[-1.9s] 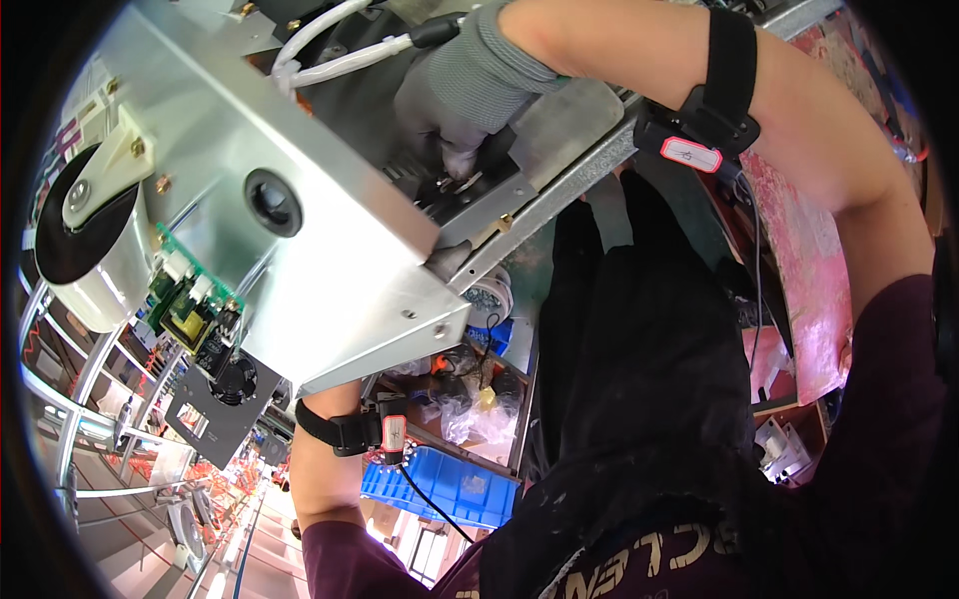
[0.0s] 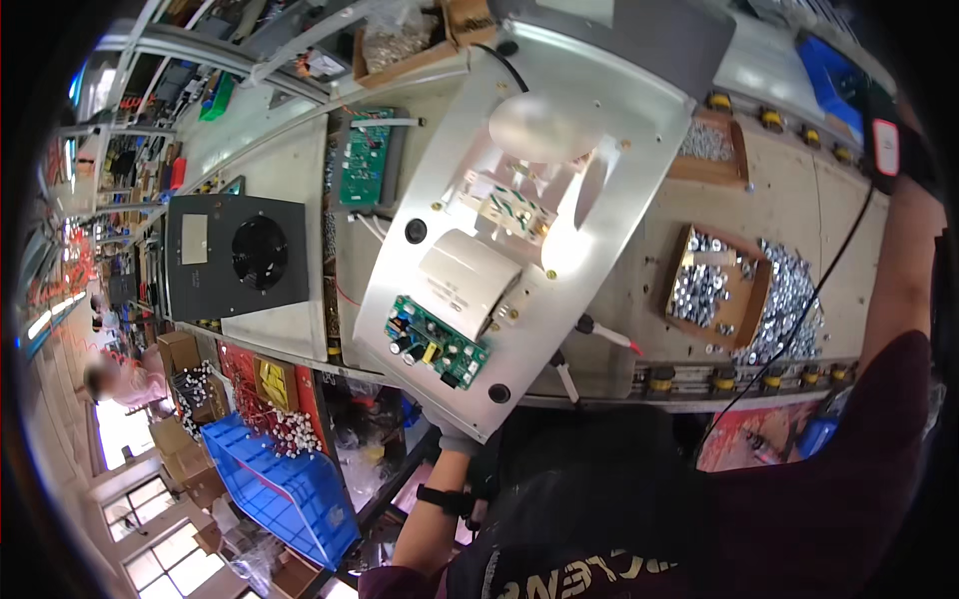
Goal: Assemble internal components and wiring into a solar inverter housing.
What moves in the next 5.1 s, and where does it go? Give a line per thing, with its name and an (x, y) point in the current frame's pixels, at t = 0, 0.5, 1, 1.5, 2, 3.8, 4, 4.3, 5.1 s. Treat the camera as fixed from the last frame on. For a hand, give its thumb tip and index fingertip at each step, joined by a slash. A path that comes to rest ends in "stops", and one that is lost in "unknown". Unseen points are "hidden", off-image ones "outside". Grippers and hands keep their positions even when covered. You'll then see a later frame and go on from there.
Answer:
metal inverter housing: (517, 225) (517, 225) (517, 225) (517, 225) (517, 225) (517, 225) (517, 225) (517, 225) (550, 245)
gray pneumatic wrench with long socket: hidden (781, 230) (616, 270) (607, 264) (603, 262) hidden outside hidden hidden
left hand: (492, 390)/(471, 358) (475, 377)/(455, 345) (466, 391)/(447, 363) (475, 389)/(456, 363) (475, 393)/(454, 368) (452, 371)/(467, 357) (495, 357)/(515, 340) (501, 354)/(524, 335) (503, 364)/(522, 337)

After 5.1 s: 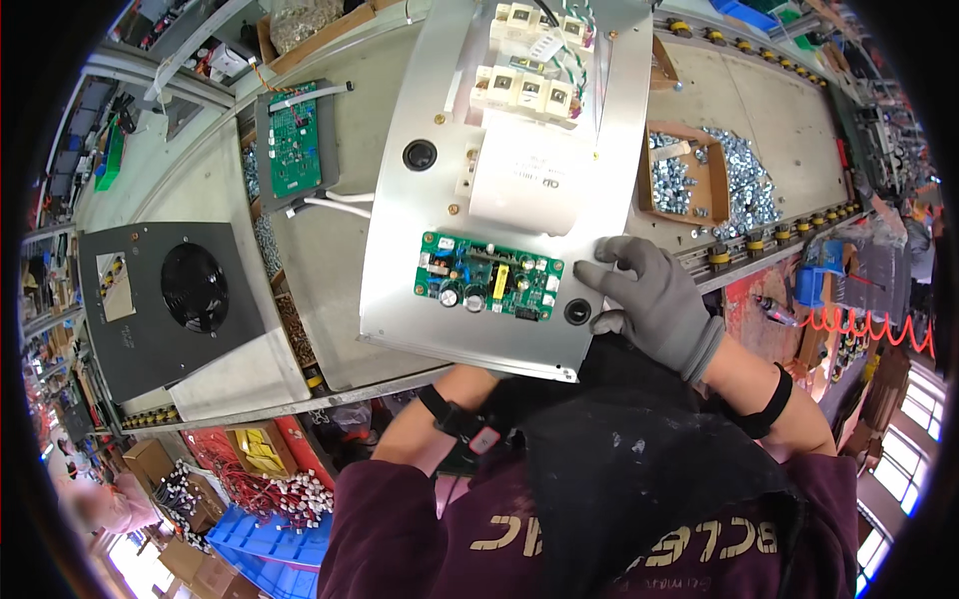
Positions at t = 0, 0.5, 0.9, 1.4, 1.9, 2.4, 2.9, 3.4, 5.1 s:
metal inverter housing: (517, 180) (514, 177) (516, 175) (515, 178) (518, 181) (520, 173) (524, 171) (519, 169) (462, 237)
left hand: (544, 294)/(546, 261) (539, 291)/(539, 253) (549, 298)/(546, 259) (534, 301)/(531, 259) (504, 269)/(506, 230) (552, 286)/(548, 248) (557, 294)/(546, 250) (549, 290)/(543, 248) (239, 225)/(245, 258)
right hand: (600, 326)/(583, 267) (598, 329)/(582, 268) (600, 325)/(582, 268) (601, 323)/(584, 267) (605, 325)/(586, 264) (607, 323)/(587, 285) (608, 323)/(591, 293) (606, 320)/(592, 290) (664, 171)/(665, 174)

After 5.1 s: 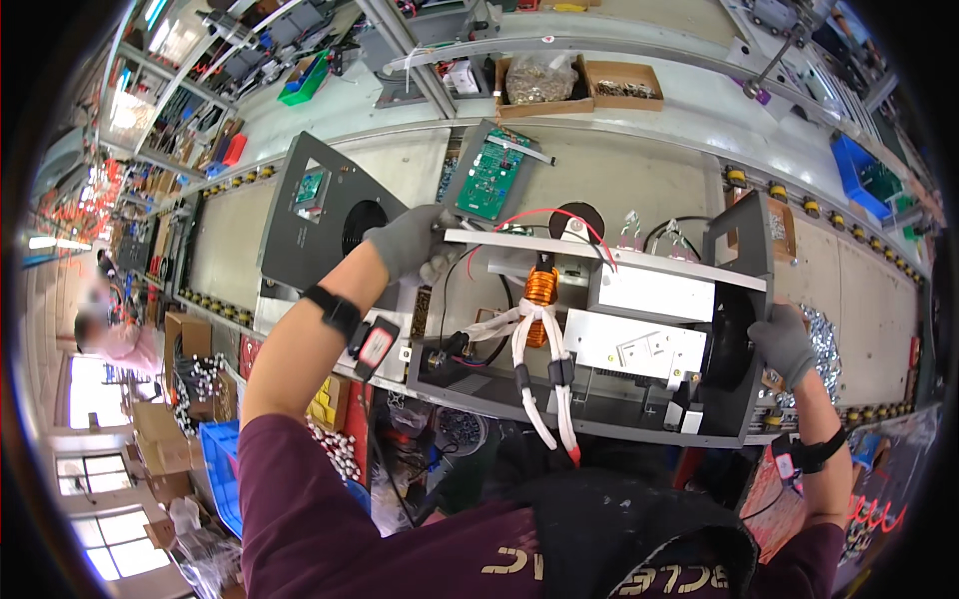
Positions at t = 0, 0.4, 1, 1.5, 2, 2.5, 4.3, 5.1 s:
metal inverter housing: (599, 322) (612, 326) (630, 320) stops
red pneumatic screwdriver: (800, 485) (800, 485) (800, 485) (800, 485) (803, 486) (867, 480) (672, 432) (750, 421)
small brass screw: hidden hidden hidden hidden hidden hidden (576, 297) (609, 289)
left hand: (453, 223)/(448, 249) (427, 310)/(423, 308) (436, 340)/(426, 322) (536, 353)/(523, 328) (551, 360)/(536, 336) (439, 352)/(426, 333) (562, 267)/(588, 308) (518, 269)/(523, 256)
right hand: (758, 329)/(757, 332) (771, 317)/(768, 322) (776, 382)/(782, 372) (792, 470)/(795, 481) (791, 485)/(793, 507) (849, 489)/(879, 500) (642, 446)/(725, 357) (738, 423)/(810, 339)

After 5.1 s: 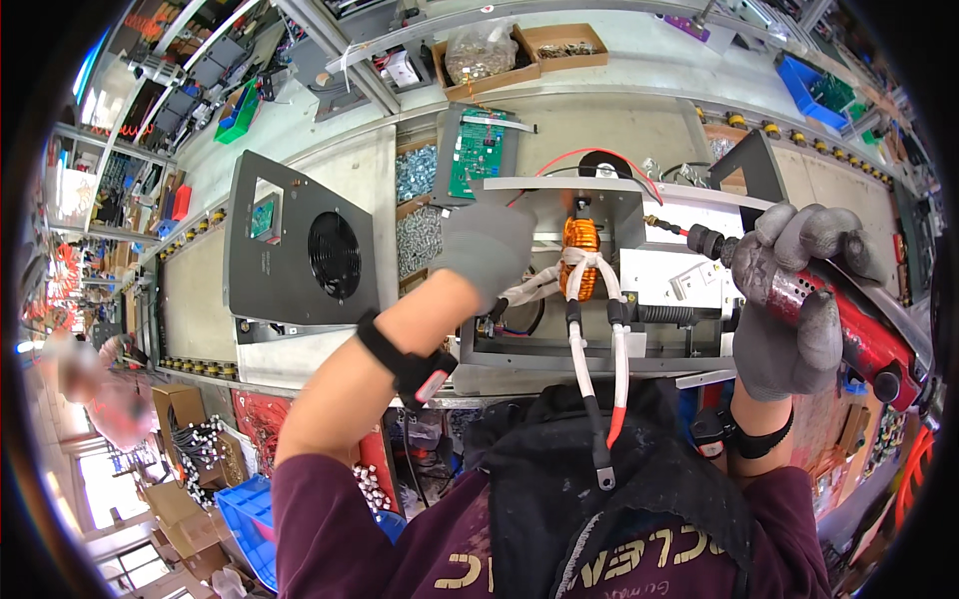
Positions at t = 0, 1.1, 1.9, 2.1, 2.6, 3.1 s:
red pneumatic screwdriver: (832, 314) (845, 301) (753, 267) (747, 263) (715, 250) (776, 270)
thin red wire: (547, 165) (519, 184) (526, 192) (529, 195) (533, 199) (525, 201)
small brass screw: (650, 220) (724, 244) (638, 269) (629, 274) hidden hidden
left hand: (509, 243)/(511, 229) (544, 293)/(553, 284) (560, 294)/(567, 286) (574, 290)/(572, 285) (577, 291)/(572, 279) (556, 217)/(580, 240)
right hand: (817, 322)/(855, 224) (827, 308)/(851, 250) (687, 270)/(698, 224) (672, 268)/(684, 224) (646, 252)/(653, 235) (745, 281)/(768, 176)

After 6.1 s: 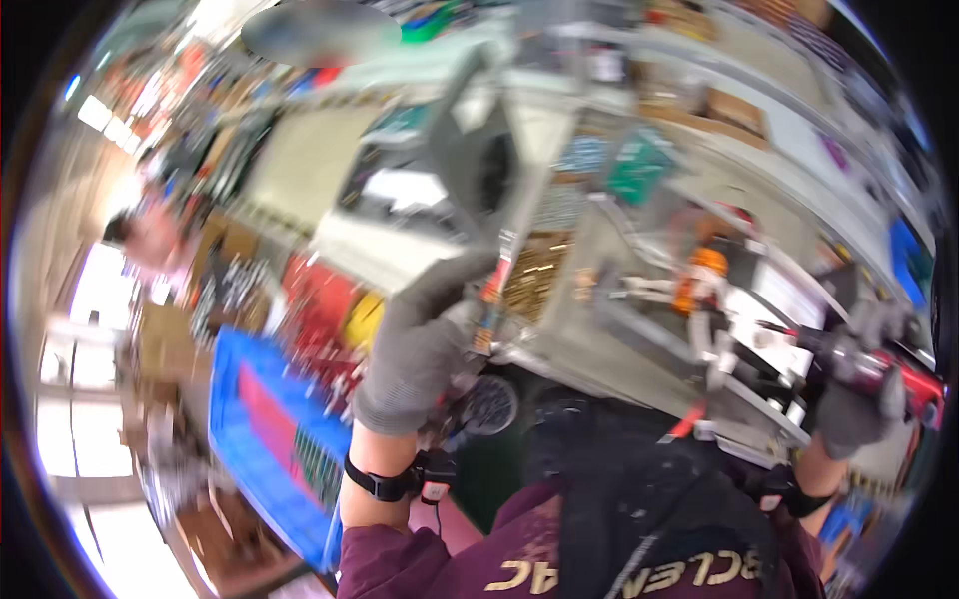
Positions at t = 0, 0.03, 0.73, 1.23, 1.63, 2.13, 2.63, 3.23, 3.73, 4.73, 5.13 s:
red pneumatic screwdriver: (877, 371) (890, 382) (901, 391) (888, 380) (879, 374) (865, 362) (861, 360) (864, 353) (866, 348) (872, 359) (875, 355)
small circuit board with red lead: (489, 311) (553, 304) (772, 376) (769, 391) (769, 397) (764, 399) (765, 399) (759, 378) (754, 385) (784, 343) (784, 343)
small brass screw: hidden hidden (855, 346) (842, 341) (835, 337) (821, 339) (813, 345) (824, 354) hidden hidden hidden
left hand: (480, 309)/(481, 268) (549, 295)/(551, 256) (787, 364)/(775, 365) (778, 383)/(769, 379) (776, 390)/(771, 377) (769, 378)/(767, 374) (763, 385)/(764, 370) (747, 384)/(732, 374) (751, 408)/(729, 396) (659, 173)/(643, 165) (546, 301)/(552, 280)
right hand: (886, 374)/(906, 314) (891, 384)/(914, 326) (896, 389)/(901, 365) (883, 377)/(887, 350) (864, 365)/(871, 342) (830, 342)/(839, 333) (826, 339)/(838, 329) (835, 342)/(845, 322) (837, 342)/(849, 314) (846, 347)/(855, 319) (858, 346)/(866, 317)

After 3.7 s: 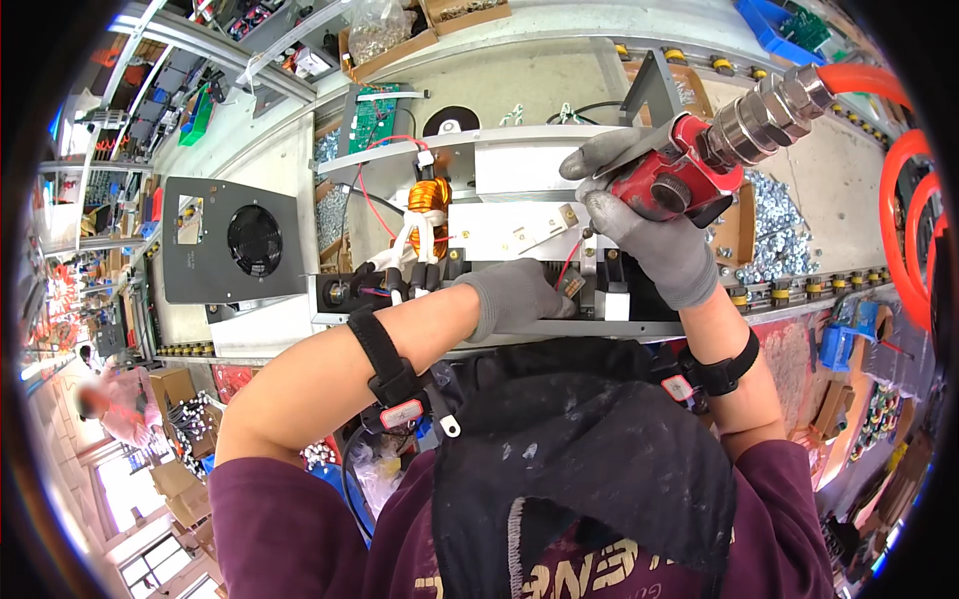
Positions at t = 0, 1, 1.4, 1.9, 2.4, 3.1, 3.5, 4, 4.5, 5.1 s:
red pneumatic screwdriver: (667, 177) (697, 187) (699, 178) (700, 190) (648, 228) (457, 354) (416, 409) (475, 433) (486, 441) (837, 357)
small circuit board with red lead: (569, 285) (558, 227) stops
thick white cable with red end: (452, 322) (452, 322) (452, 322) (452, 322) (452, 322) (452, 322) (452, 322) (452, 322) (452, 322) (403, 142)
brass bolt: hidden hidden hidden hidden hidden (438, 219) (454, 223) (463, 224) (521, 200) (611, 168)
left hand: (569, 318)/(546, 310) (294, 181)/(298, 173) (372, 297)/(369, 276) (369, 298)/(369, 290) (293, 283)/(300, 271) (426, 217)/(451, 207) (439, 196)/(469, 231) (459, 192)/(477, 241) (433, 163)/(495, 210) (428, 179)/(438, 145)
right hand: (591, 201)/(591, 150) (628, 195)/(637, 141) (653, 181)/(657, 126) (643, 186)/(654, 137) (621, 247)/(663, 155) (481, 409)/(472, 106) (420, 413)/(396, 289) (526, 480)/(494, 382) (526, 510)/(596, 476) (867, 453)/(900, 324)

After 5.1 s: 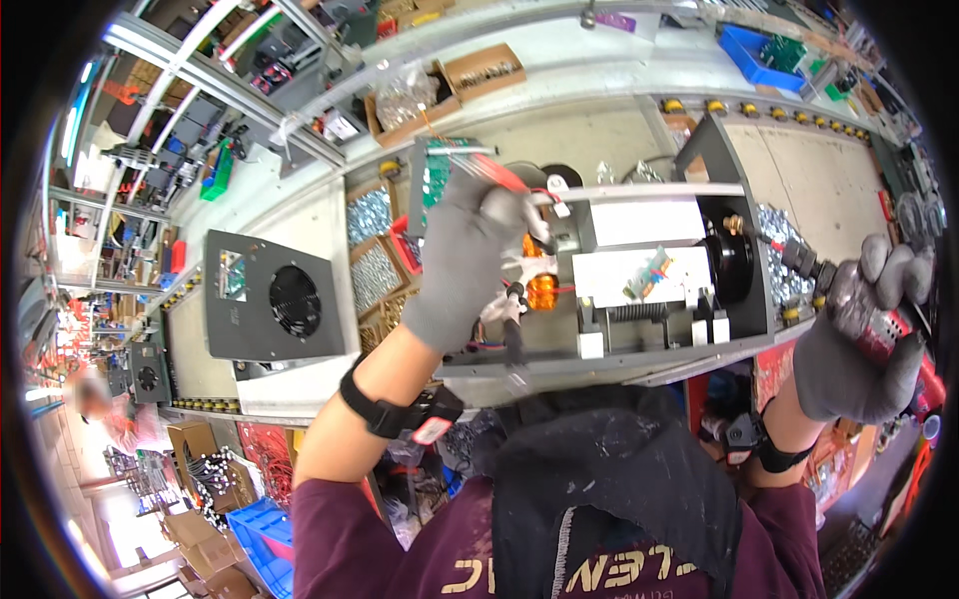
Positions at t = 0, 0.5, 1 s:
red pneumatic screwdriver: (884, 322) (845, 264) (780, 220)
thick white cable with red end: (524, 198) (576, 182) (621, 248)
brass bolt: (734, 225) (716, 223) (665, 219)
left hand: (552, 235)/(559, 202) (583, 188)/(575, 174) (586, 244)/(611, 235)
right hand: (914, 363)/(912, 291) (864, 280)/(870, 215) (793, 231)/(794, 181)

